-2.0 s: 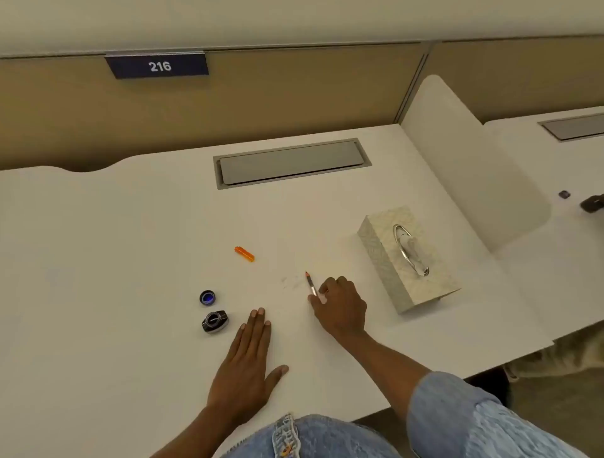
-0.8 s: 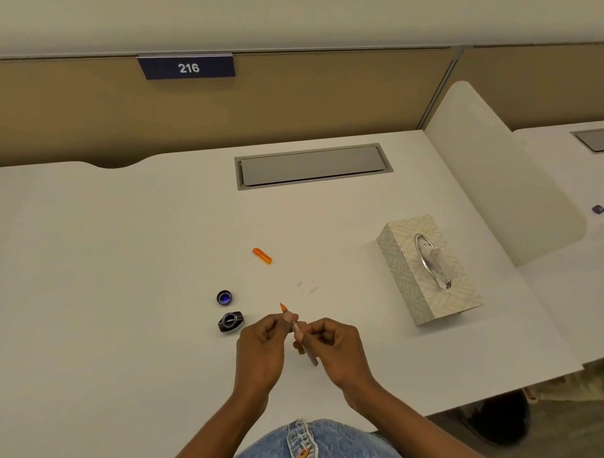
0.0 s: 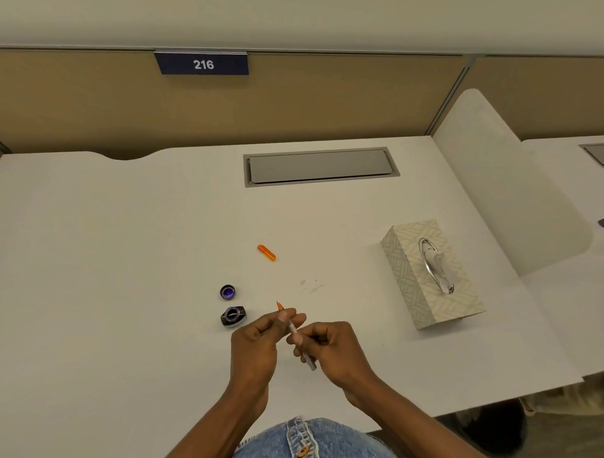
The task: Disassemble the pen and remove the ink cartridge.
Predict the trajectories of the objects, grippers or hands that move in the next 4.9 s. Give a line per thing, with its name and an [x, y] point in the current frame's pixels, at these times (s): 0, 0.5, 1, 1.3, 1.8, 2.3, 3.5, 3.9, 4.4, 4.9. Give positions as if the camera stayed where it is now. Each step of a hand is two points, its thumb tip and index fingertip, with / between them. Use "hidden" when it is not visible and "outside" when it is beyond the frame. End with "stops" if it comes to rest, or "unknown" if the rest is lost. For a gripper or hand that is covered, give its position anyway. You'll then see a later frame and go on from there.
orange-tipped pen section with ink cartridge: [289, 322] [285, 321] [282, 320] [282, 321] [282, 321] [282, 320] [275, 321] stops
silver pen barrel: [304, 351] [292, 336] [295, 345] [295, 346] [296, 346] [294, 340] [290, 344] stops
left hand: [284, 312]/[296, 312] [280, 312]/[291, 313] [276, 309]/[288, 311] [277, 309]/[289, 311] [276, 308]/[289, 309] [276, 309]/[287, 308] [269, 313]/[278, 311] stops
right hand: [295, 331]/[290, 338] [281, 336]/[291, 336] [291, 330]/[289, 331] [288, 335]/[289, 333] [293, 329]/[291, 338] [293, 330]/[287, 338] [294, 335]/[281, 346] [293, 338]/[281, 347] [292, 345]/[284, 352] [290, 345]/[284, 351]

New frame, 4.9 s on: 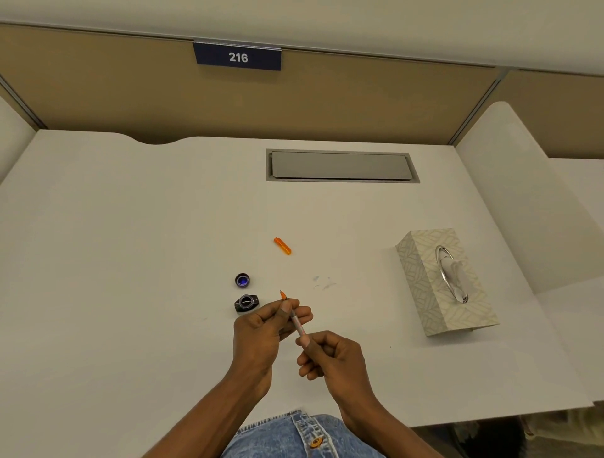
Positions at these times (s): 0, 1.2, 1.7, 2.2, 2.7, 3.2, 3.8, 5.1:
silver pen barrel: [303, 334] [301, 334] [303, 335] [303, 337] [305, 337] [307, 339] [304, 337] [334, 306]
left hand: [287, 305]/[297, 304] [284, 304]/[294, 303] [286, 304]/[296, 303] [288, 306]/[297, 305] [290, 308]/[299, 306] [293, 307]/[301, 306] [290, 305]/[298, 305] [273, 297]/[281, 296]
right hand: [304, 336]/[297, 341] [303, 335]/[296, 340] [306, 335]/[295, 341] [305, 338]/[297, 343] [303, 338]/[300, 344] [309, 332]/[299, 339] [305, 336]/[298, 340] [333, 309]/[335, 310]

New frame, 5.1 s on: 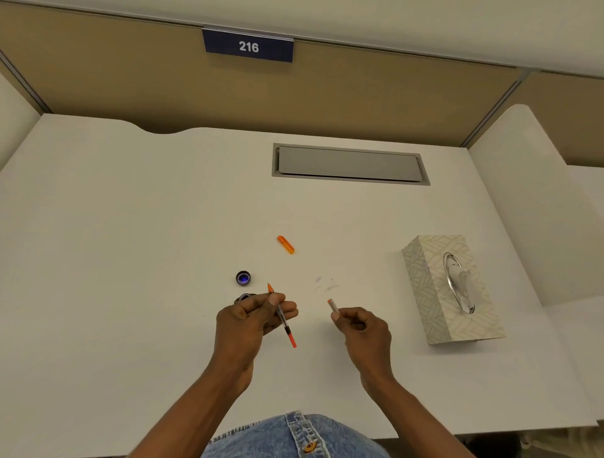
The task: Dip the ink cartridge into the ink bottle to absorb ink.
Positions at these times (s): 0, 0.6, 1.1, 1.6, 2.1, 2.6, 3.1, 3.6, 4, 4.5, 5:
orange-tipped pen section with ink cartridge: [282, 316] [286, 327] [284, 331] [283, 332] [283, 332] [281, 332] [275, 329] [257, 316] [254, 308] stops
silver pen barrel: [336, 310] [354, 296] stops
left hand: [274, 299]/[282, 298] [282, 309]/[287, 310] [279, 311]/[286, 313] [278, 311]/[285, 314] [278, 310]/[285, 313] [275, 310]/[284, 314] [263, 311]/[274, 313] [246, 303]/[261, 305] [250, 299]/[267, 306] [249, 298]/[263, 305] [248, 294]/[261, 305]
right hand: [335, 313]/[337, 314] [353, 305]/[357, 302] [350, 307]/[356, 304] [350, 308]/[357, 304] [351, 311]/[360, 308] [355, 315]/[366, 312] [296, 342]/[302, 336] [270, 332]/[272, 325] [267, 321]/[266, 314] [260, 317]/[256, 308] [256, 315]/[258, 309]

